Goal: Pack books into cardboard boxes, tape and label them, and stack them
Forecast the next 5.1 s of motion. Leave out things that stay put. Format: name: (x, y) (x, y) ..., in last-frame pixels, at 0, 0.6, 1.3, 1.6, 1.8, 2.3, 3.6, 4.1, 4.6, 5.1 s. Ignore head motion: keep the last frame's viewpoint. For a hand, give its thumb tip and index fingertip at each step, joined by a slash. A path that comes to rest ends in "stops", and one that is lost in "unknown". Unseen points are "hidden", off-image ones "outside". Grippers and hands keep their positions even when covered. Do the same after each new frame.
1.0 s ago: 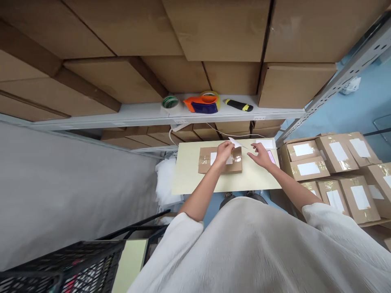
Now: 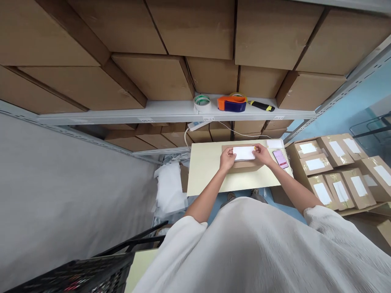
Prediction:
white shipping label: (244, 153) (243, 154) (242, 155) (242, 155) (242, 155) (242, 155) (267, 151) (311, 162) (339, 161) (332, 152)
small taped cardboard box: (243, 156) (243, 156) (243, 156) (243, 156) (243, 156) (243, 156) (264, 153) (304, 163) (332, 162) (329, 153)
left hand: (236, 155)/(234, 149) (234, 157)/(233, 148) (234, 157)/(234, 149) (234, 157)/(234, 149) (234, 157)/(235, 150) (235, 163)/(239, 156) (250, 159)/(248, 148) (291, 165)/(289, 154) (318, 161)/(318, 150) (314, 148)/(321, 135)
right hand: (253, 151)/(253, 148) (252, 153)/(254, 149) (252, 154)/(252, 151) (252, 154)/(251, 151) (252, 154)/(251, 151) (243, 166)/(244, 153) (280, 161)/(285, 152) (322, 174)/(327, 166) (348, 177)/(357, 171) (334, 169)/(356, 168)

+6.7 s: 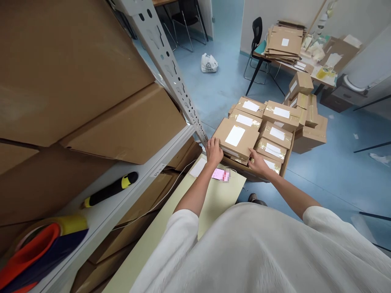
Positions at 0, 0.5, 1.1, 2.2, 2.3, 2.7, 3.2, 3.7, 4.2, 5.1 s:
left hand: (218, 149)/(221, 140) (221, 152)/(225, 142) (224, 153)/(226, 142) (227, 197)/(219, 186) (225, 209)/(215, 198) (212, 287)/(199, 275) outside outside outside outside
right hand: (249, 161)/(248, 148) (252, 160)/(248, 150) (253, 160)/(248, 150) (248, 176)/(239, 174) (244, 185)/(234, 183) (225, 244)/(214, 246) outside outside outside outside

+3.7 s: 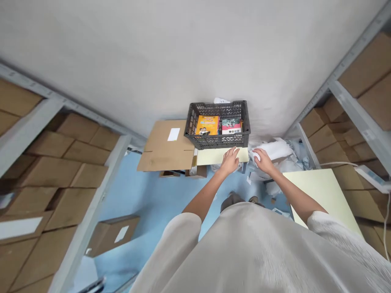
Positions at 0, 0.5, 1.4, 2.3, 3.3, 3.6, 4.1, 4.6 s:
orange book: (207, 125) (207, 125) (209, 128) (250, 117) (310, 195) (312, 193) stops
left hand: (237, 158)/(240, 149) (214, 138)/(217, 132) (208, 137)/(211, 135) (238, 126)/(243, 121) (293, 185)/(300, 184) (297, 183)/(304, 184) (298, 185)/(304, 188) (296, 189)/(302, 188)
right hand: (255, 157)/(251, 152) (224, 134)/(224, 134) (216, 132)/(219, 133) (254, 122)/(257, 125) (311, 207)/(310, 210) (311, 206)/(310, 206) (311, 205)/(313, 204) (314, 202)/(314, 205)

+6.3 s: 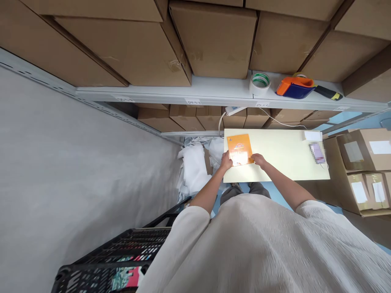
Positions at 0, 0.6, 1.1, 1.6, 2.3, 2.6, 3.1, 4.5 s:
orange book: (240, 150) (240, 150) (246, 149) (235, 147) (235, 147) (235, 144) stops
left hand: (231, 161)/(231, 150) (232, 164)/(231, 151) (240, 156)/(241, 152) (231, 151)/(231, 147) (231, 164)/(232, 154) (230, 161)/(230, 151) (230, 160)/(232, 150) (278, 156)/(279, 150)
right hand: (250, 157)/(251, 157) (250, 159)/(252, 154) (249, 153)/(254, 153) (240, 157)/(238, 154) (245, 168)/(242, 162) (244, 166)/(241, 159) (246, 164)/(242, 159) (319, 98)/(318, 94)

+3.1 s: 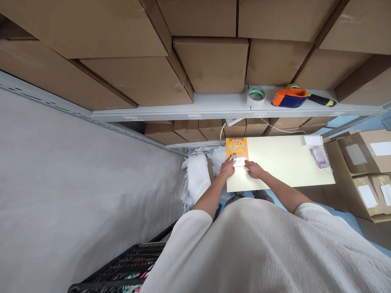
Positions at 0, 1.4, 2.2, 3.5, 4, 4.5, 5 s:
black and yellow utility knife: (322, 100) (317, 98) (316, 156) (318, 167) stops
orange and blue tape dispenser: (290, 97) (290, 97) (290, 97) (290, 97) (287, 98) (309, 127) (301, 163)
left hand: (233, 168)/(235, 158) (280, 162)/(281, 156) (289, 163)/(290, 160) (273, 168)/(274, 164) (257, 172)/(260, 168) (265, 170)/(269, 167) (278, 177)/(281, 173)
right hand: (249, 172)/(244, 167) (315, 105)/(314, 101) (316, 160)/(315, 159) (305, 120)/(305, 108) (292, 102)/(291, 95) (307, 137)/(308, 132) (301, 167)/(302, 166)

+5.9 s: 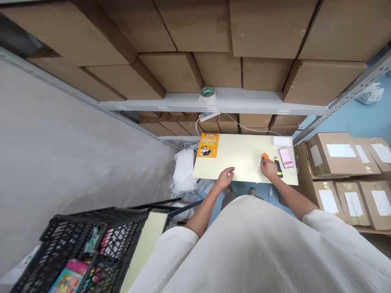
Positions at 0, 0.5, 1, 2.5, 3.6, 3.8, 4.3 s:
white foam wrapping sheet: (184, 169) (184, 169) (184, 169) (178, 169) (183, 170) (184, 171) (177, 173)
left hand: (232, 173)/(236, 170) (217, 188)/(220, 183) (190, 200)/(193, 194) (184, 178)/(182, 175) (186, 179)/(185, 176) (186, 180)/(184, 177) (181, 175)/(179, 171)
right hand: (262, 163)/(263, 165) (237, 164)/(237, 166) (204, 174)/(205, 176) (189, 160)/(190, 159) (190, 162)/(191, 159) (191, 162)/(192, 161) (180, 159)/(179, 160)

